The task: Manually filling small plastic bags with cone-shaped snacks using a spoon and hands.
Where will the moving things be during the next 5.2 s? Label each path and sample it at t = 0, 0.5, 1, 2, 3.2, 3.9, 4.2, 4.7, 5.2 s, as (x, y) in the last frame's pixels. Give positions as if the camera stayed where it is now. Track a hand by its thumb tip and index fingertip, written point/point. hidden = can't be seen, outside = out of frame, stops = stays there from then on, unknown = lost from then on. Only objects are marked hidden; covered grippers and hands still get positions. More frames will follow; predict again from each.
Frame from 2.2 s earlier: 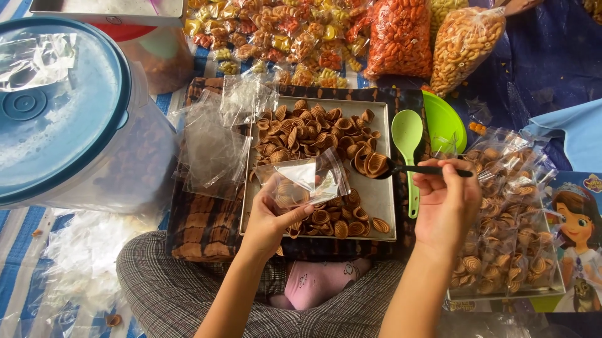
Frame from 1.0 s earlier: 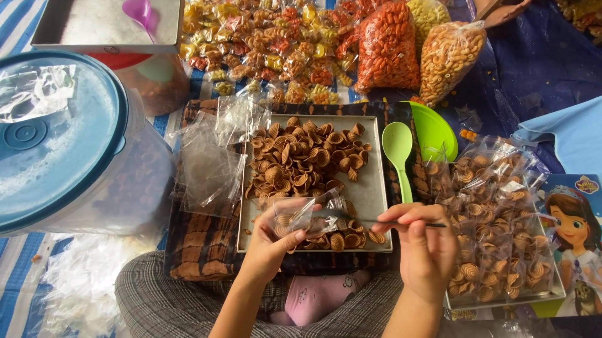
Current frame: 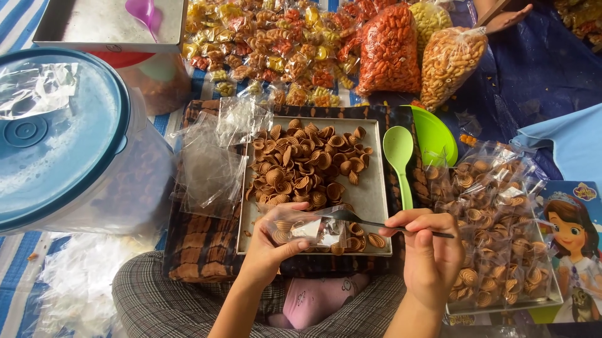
black plastic spoon: (381, 225) (421, 196) (408, 191) (365, 195) (354, 203) (367, 218) (408, 184) (364, 189) (398, 187)
small clear plastic snack bag: (307, 229) (289, 213) (277, 205) (284, 198) (305, 201) (309, 219) (288, 201) (279, 196) (297, 203)
left hand: (309, 248)/(306, 207) (294, 240)/(284, 192) (280, 232)/(281, 188) (283, 218)/(284, 183) (304, 224)/(302, 195) (305, 222)/(317, 199) (272, 212)/(288, 186) (268, 214)/(276, 179) (291, 215)/(294, 183)
right hand: (424, 232)/(413, 226) (467, 208)/(453, 201) (441, 196)/(430, 190) (386, 191)/(381, 192) (378, 196)/(369, 198) (399, 223)/(393, 217) (457, 194)/(440, 188) (393, 181)/(383, 184) (441, 183)/(429, 186)

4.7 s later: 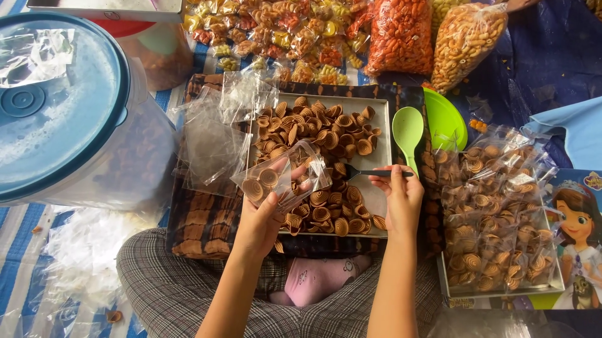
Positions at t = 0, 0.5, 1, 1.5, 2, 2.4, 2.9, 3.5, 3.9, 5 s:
black plastic spoon: (371, 173) (407, 172) (368, 190) (392, 192) (397, 202) (385, 197) (389, 180) (410, 182) (386, 186) (386, 179)
small clear plastic snack bag: (284, 177) (303, 184) (315, 192) (321, 190) (322, 196) (322, 195) (287, 177) (291, 178) (292, 177) (317, 192)
left hand: (273, 194)/(281, 159) (296, 196)/(299, 164) (287, 187)/(314, 167) (324, 216)/(321, 178) (321, 208)/(324, 182) (317, 207)/(316, 179) (277, 183)/(281, 171) (278, 185)/(284, 170) (278, 183)/(285, 168) (300, 186)/(312, 182)
right hand: (401, 165)/(390, 169) (452, 168)/(439, 171) (406, 180)/(390, 186) (433, 202)/(428, 196) (444, 212)/(438, 205) (421, 203)/(416, 197) (418, 169)/(410, 173) (440, 173)/(434, 173) (419, 173)/(413, 174) (434, 170)/(424, 173)

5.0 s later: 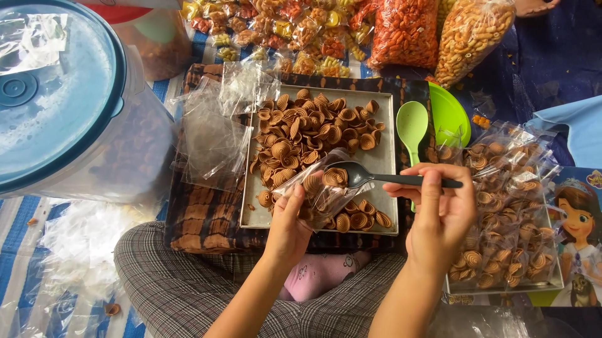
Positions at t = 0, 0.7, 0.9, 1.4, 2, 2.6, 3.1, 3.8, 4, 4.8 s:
black plastic spoon: (390, 178) (387, 174) (390, 173) (387, 194) (401, 193) (398, 197) (419, 176) (417, 178) (435, 178) (386, 187)
small clear plastic snack bag: (318, 190) (320, 186) (320, 187) (319, 187) (325, 191) (324, 191) (304, 179) (313, 187) (315, 187) (322, 184)
left hand: (301, 184)/(313, 180) (309, 180)/(320, 176) (308, 184)/(318, 182) (314, 195)/(316, 178) (316, 197)/(319, 171) (317, 196)/(320, 174) (283, 179)/(297, 169) (292, 185)/(306, 172) (297, 183)/(313, 172) (319, 195)/(321, 177)
right hand: (441, 170)/(429, 173) (432, 165)/(421, 168) (439, 174)/(428, 173) (425, 202)/(423, 197) (448, 200)/(448, 193) (438, 199)/(439, 191) (452, 167)/(451, 167) (465, 168)/(458, 168) (482, 174)/(481, 172) (421, 197)/(421, 189)

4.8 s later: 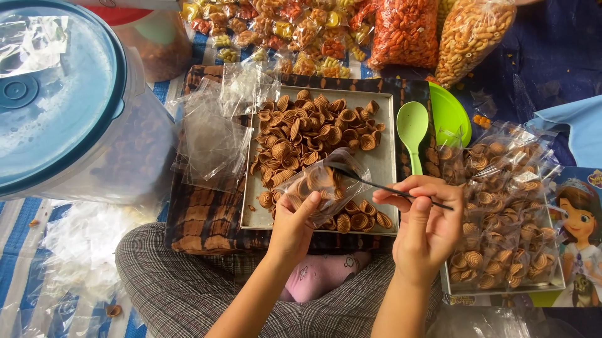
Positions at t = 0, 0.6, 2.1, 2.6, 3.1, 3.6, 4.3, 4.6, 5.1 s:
black plastic spoon: (386, 189) (401, 207) (405, 213) (405, 214) (402, 212) (391, 197) (386, 201) (418, 192) (420, 184)
small clear plastic snack bag: (322, 185) (324, 193) (336, 206) (336, 208) (334, 207) (328, 200) (328, 197) (324, 182) (334, 178)
left hand: (319, 196)/(320, 178) (322, 202)/(325, 179) (332, 227)/(336, 198) (329, 222)/(336, 196) (333, 223)/(336, 200) (327, 210)/(327, 196) (328, 210)/(327, 189) (328, 196)/(327, 175) (336, 189)/(335, 171)
right hand: (421, 198)/(420, 190) (447, 226)/(446, 215) (443, 229)/(450, 217) (440, 227)/(450, 216) (437, 211)/(453, 204) (430, 194)/(431, 185) (416, 214)/(418, 205) (477, 218)/(467, 205) (476, 200)/(465, 191)

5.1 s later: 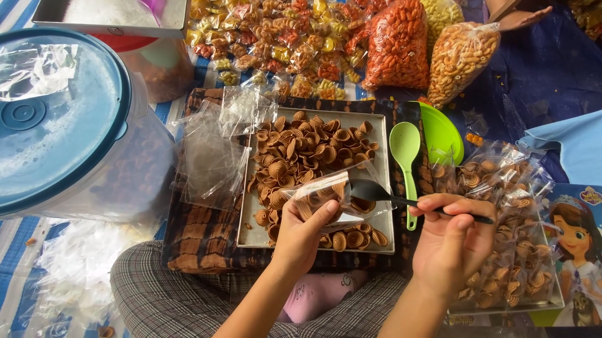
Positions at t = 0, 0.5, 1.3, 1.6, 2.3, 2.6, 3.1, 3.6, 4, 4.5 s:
black plastic spoon: (412, 203) (425, 204) (427, 214) (431, 225) (409, 212) (457, 215) (428, 203) (422, 199) (419, 204) (391, 233)
left hand: (333, 208)/(332, 189) (334, 204)/(335, 186) (340, 209)/(339, 190) (338, 205)/(337, 190) (345, 214)/(346, 196) (341, 213)/(343, 192) (350, 226)/(339, 190) (349, 219)/(338, 189) (344, 211)/(339, 187) (338, 207)/(335, 188)
right hand: (465, 218)/(455, 209) (488, 223)/(482, 212) (483, 240)/(483, 226) (495, 256)/(496, 245) (449, 233)/(446, 220) (526, 239)/(525, 223) (464, 186)/(479, 182) (464, 183)/(466, 183) (458, 207)/(469, 207) (410, 265)/(429, 257)

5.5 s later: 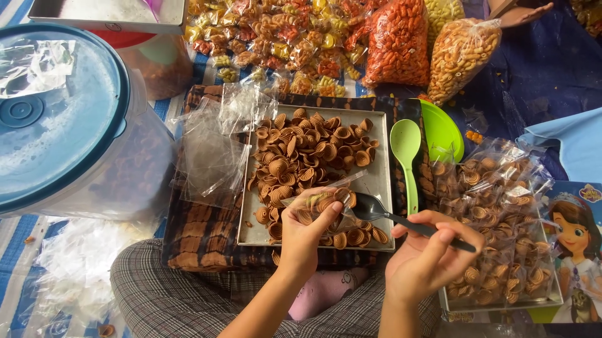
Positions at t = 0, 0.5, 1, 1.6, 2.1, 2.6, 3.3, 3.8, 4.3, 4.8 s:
black plastic spoon: (406, 223) (408, 220) (377, 245) (386, 246) (411, 243) (402, 249) (400, 201) (395, 203) (374, 212) hidden
small clear plastic snack bag: (327, 205) (327, 206) (330, 208) (331, 213) (326, 214) (329, 214) (318, 198) (318, 203) (317, 207) (337, 217)
left hand: (338, 208)/(335, 192) (332, 203)/(334, 190) (324, 206)/(330, 197) (325, 211)/(336, 199) (338, 227)/(337, 197) (338, 224)/(334, 200) (317, 223)/(315, 192) (320, 225)/(316, 188) (323, 224)/(319, 191) (334, 229)/(338, 209)
right hand: (447, 228)/(448, 225) (448, 235)/(450, 230) (387, 276)/(401, 267) (412, 289)/(419, 272) (453, 278)/(450, 263) (447, 284)/(444, 267) (419, 196)/(429, 190) (411, 196)/(408, 197) (398, 211)/(403, 203) (338, 236)/(359, 190)

